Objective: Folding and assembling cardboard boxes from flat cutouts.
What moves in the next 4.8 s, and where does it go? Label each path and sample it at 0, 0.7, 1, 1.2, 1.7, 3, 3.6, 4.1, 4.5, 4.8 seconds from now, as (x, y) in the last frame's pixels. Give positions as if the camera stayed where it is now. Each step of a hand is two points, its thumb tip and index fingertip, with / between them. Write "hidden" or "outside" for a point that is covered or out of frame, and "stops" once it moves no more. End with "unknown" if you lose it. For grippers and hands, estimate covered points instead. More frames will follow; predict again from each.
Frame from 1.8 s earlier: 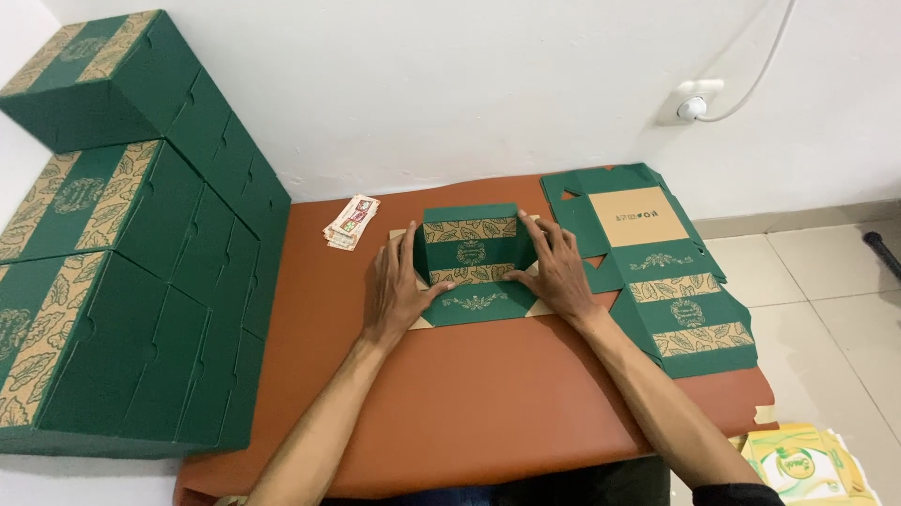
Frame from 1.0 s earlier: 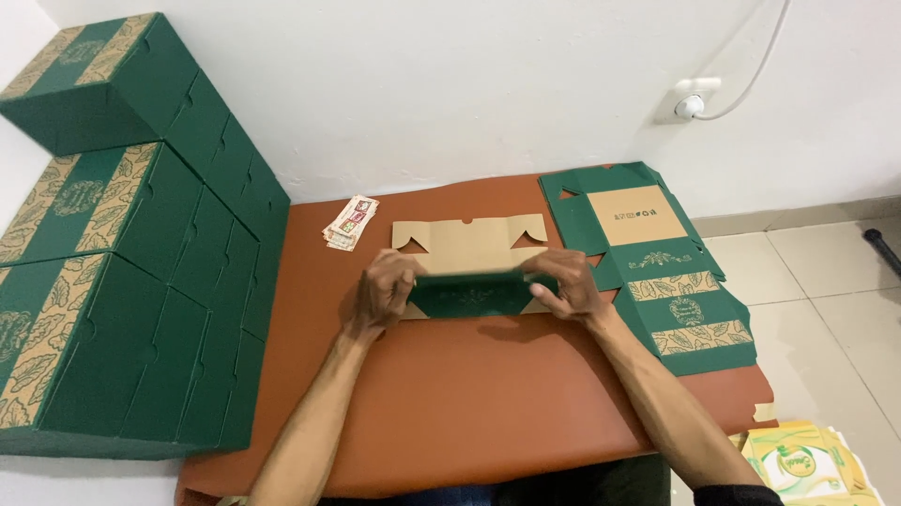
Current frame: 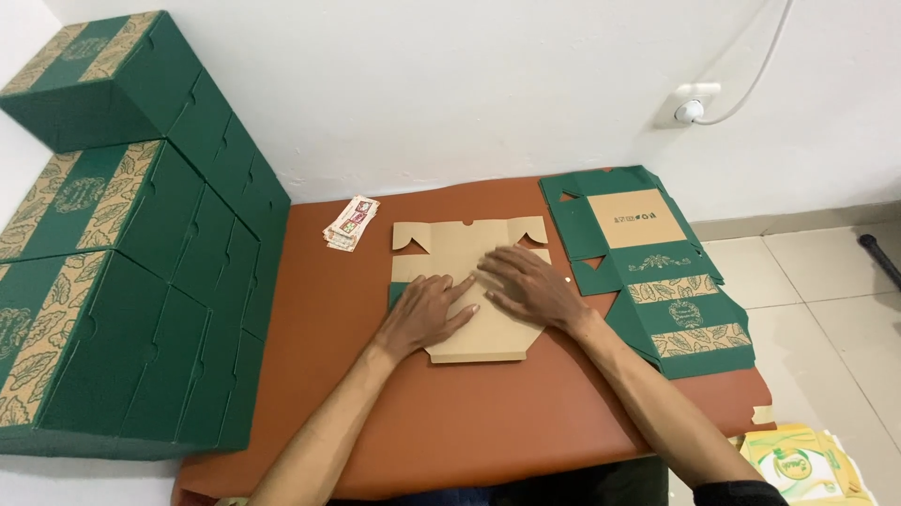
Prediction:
green and brown folding cardboard box: (473, 285) (467, 288) (454, 291) (461, 306) (476, 322) (482, 290) (473, 276) (470, 272) stops
left hand: (472, 306)/(473, 278) (462, 294)/(457, 282) (466, 307)/(447, 272) (463, 322)/(465, 279) (449, 313)/(486, 292) (458, 304)/(456, 280) (457, 297)/(460, 272) (456, 289)/(454, 265) (456, 289)/(454, 265) (435, 273)/(435, 260)
right hand: (484, 292)/(478, 266) (492, 286)/(497, 267) (493, 317)/(505, 317) (494, 300)/(495, 296) (486, 312)/(483, 276) (538, 248)/(523, 226) (545, 239)/(538, 224) (543, 241)/(542, 215) (497, 281)/(486, 275) (489, 292)/(468, 275)

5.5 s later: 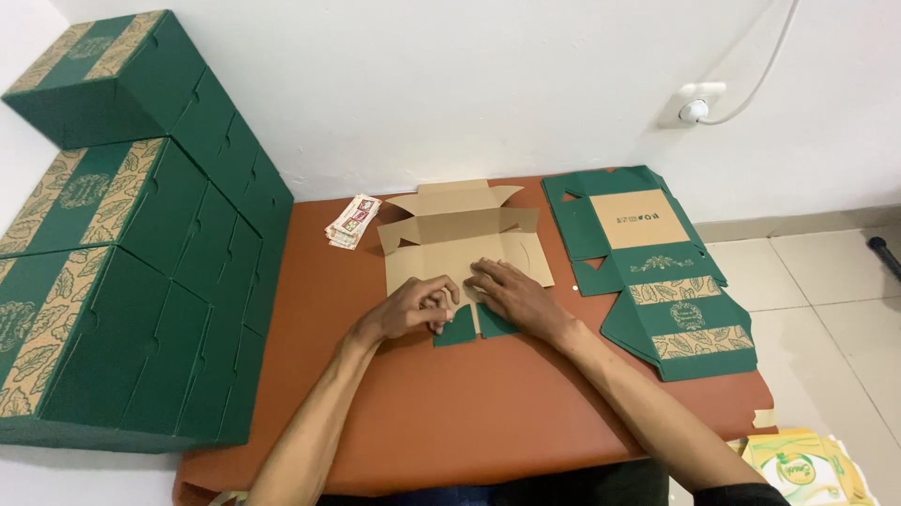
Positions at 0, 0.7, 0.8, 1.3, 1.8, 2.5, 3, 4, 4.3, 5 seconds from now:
green and brown folding cardboard box: (466, 267) (465, 268) (466, 269) (465, 254) (468, 252) (468, 249) (470, 265) (469, 273) stops
left hand: (452, 316)/(458, 306) (447, 354)/(459, 311) (432, 355)/(438, 316) (421, 277)/(406, 283) (430, 277)/(455, 258) (459, 286)/(462, 265) (469, 314)/(469, 285) (466, 324)/(470, 273) (453, 288)/(449, 251) (422, 261)/(415, 249)
right hand: (479, 294)/(466, 279) (498, 288)/(497, 295) (512, 279)/(506, 289) (513, 267)/(520, 255) (505, 267)/(491, 257) (499, 271)/(498, 254) (542, 245)/(534, 241) (507, 274)/(495, 250) (494, 285)/(490, 262) (492, 288)/(488, 267)

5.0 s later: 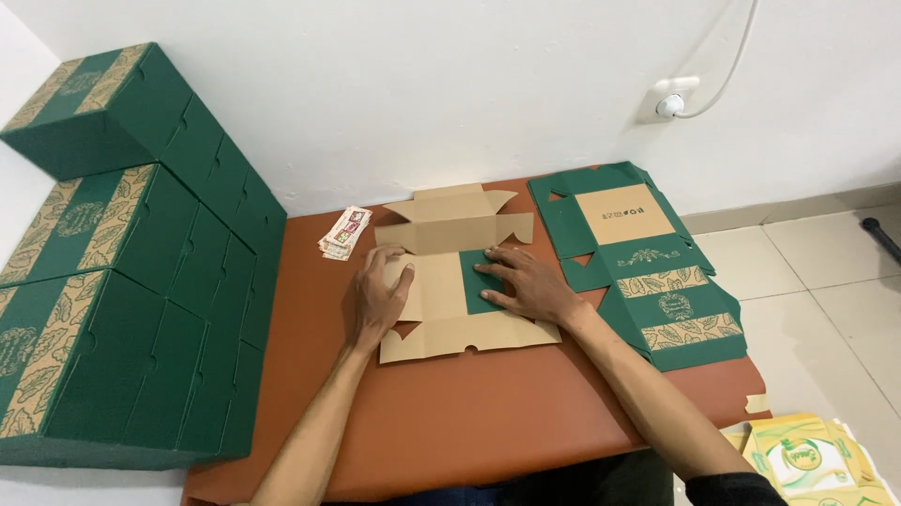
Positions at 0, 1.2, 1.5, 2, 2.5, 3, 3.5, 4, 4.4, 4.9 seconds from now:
green and brown folding cardboard box: (459, 277) (459, 276) (459, 276) (459, 276) (458, 276) (460, 276) (440, 282) (481, 232) (495, 243) (501, 241)
left hand: (412, 268)/(405, 256) (411, 265)/(415, 254) (445, 295)/(447, 273) (449, 301)/(451, 272) (459, 317)/(451, 272) (431, 312)/(434, 255) (389, 300)/(410, 249) (398, 283)/(397, 236) (416, 296)/(431, 258) (438, 310)/(448, 292)
right hand: (482, 291)/(478, 270) (479, 290)/(480, 272) (477, 286)/(467, 265) (473, 299)/(469, 278) (479, 283)/(477, 272) (501, 260)/(501, 239) (512, 243)/(514, 218) (545, 228)/(553, 198) (553, 230)/(543, 221) (498, 264)/(493, 261)

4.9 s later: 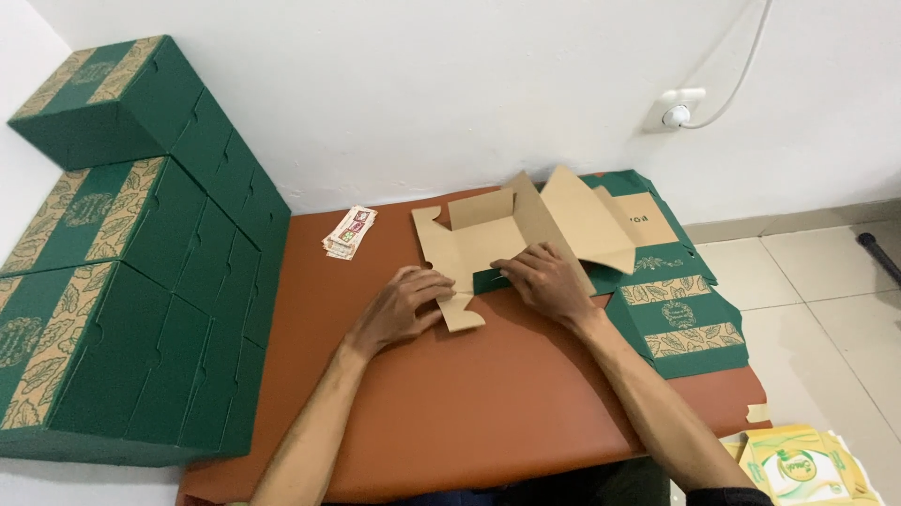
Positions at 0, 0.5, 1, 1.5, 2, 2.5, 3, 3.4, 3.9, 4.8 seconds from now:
green and brown folding cardboard box: (507, 245) (505, 248) (502, 249) (501, 250) (499, 250) (497, 251) (497, 250) (492, 249) (494, 250) (480, 246)
left hand: (442, 312)/(452, 294) (448, 292)/(458, 268) (448, 286)/(460, 269) (455, 286)/(461, 273) (459, 286)/(463, 277) (461, 290)/(460, 285) (467, 293)/(466, 284) (450, 282)/(450, 273) stops
right hand: (503, 268)/(498, 264) (490, 277)/(482, 271) (488, 275)/(480, 268) (481, 284)/(473, 276) (478, 287)/(472, 275) (481, 290)/(472, 268) (482, 292)/(477, 287) (547, 258)/(522, 259) (563, 307)/(521, 275) (495, 273)/(496, 266)

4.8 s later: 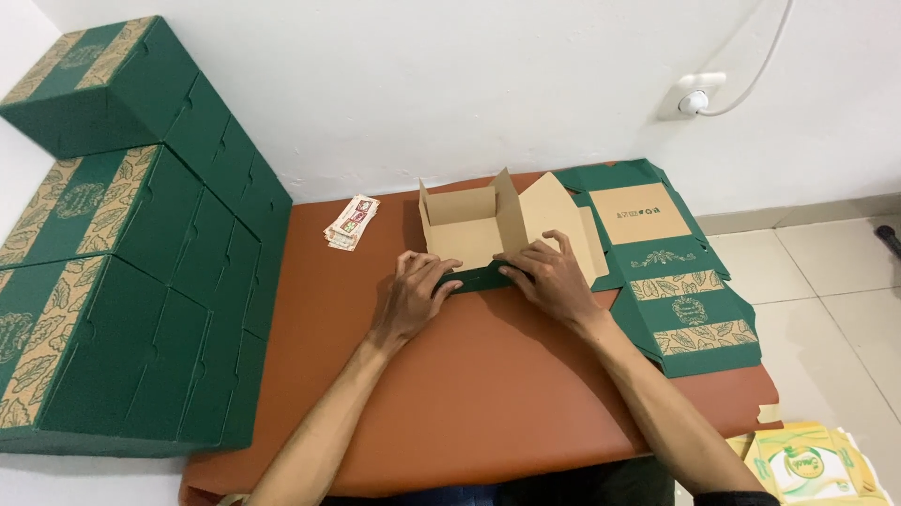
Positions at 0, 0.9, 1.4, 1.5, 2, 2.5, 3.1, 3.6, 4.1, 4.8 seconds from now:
green and brown folding cardboard box: (486, 239) (482, 239) (478, 240) (477, 240) (466, 253) (471, 263) (459, 246) stops
left hand: (457, 280)/(460, 265) (462, 281)/(467, 261) (462, 286)/(463, 259) (464, 289)/(466, 262) (402, 291)/(417, 266) (441, 304)/(446, 273) (452, 284)/(451, 280) (465, 291)/(464, 273) (427, 286)/(457, 261) (448, 273)/(444, 268)
right hand: (501, 268)/(501, 260) (486, 275)/(481, 266) (478, 281)/(478, 274) (478, 284)/(479, 275) (510, 270)/(515, 266) (539, 238)/(525, 221) (498, 318)/(476, 299) (499, 277)/(511, 275) (502, 264)/(498, 245) (490, 277)/(487, 260)

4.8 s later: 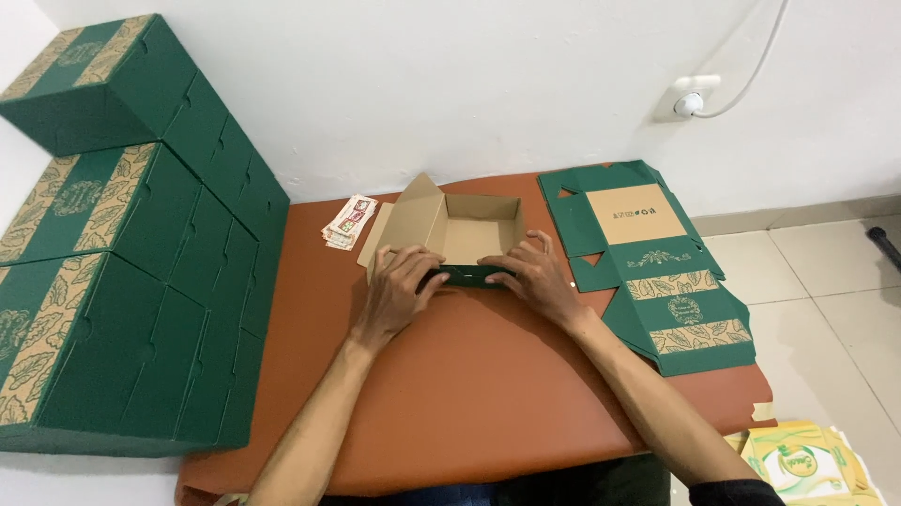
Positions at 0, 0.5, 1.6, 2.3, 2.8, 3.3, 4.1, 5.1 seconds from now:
green and brown folding cardboard box: (456, 239) (451, 241) (451, 243) (463, 260) (463, 261) (467, 262) stops
small white printed card: (355, 215) (355, 215) (355, 215) (355, 215) (353, 217) (361, 234) (395, 218) (486, 292)
left hand: (446, 272)/(442, 267) (450, 269)/(445, 254) (457, 275)/(466, 262) (412, 265)/(434, 260) (364, 255)/(354, 229) (359, 253)/(351, 239) (380, 242)/(382, 233) (410, 252)/(418, 232)
right hand: (487, 276)/(485, 259) (487, 276)/(479, 261) (483, 277)/(478, 269) (520, 273)/(501, 252) (501, 277)/(508, 284) (521, 274)/(494, 263) (530, 257)/(503, 251) (526, 240)/(522, 206)

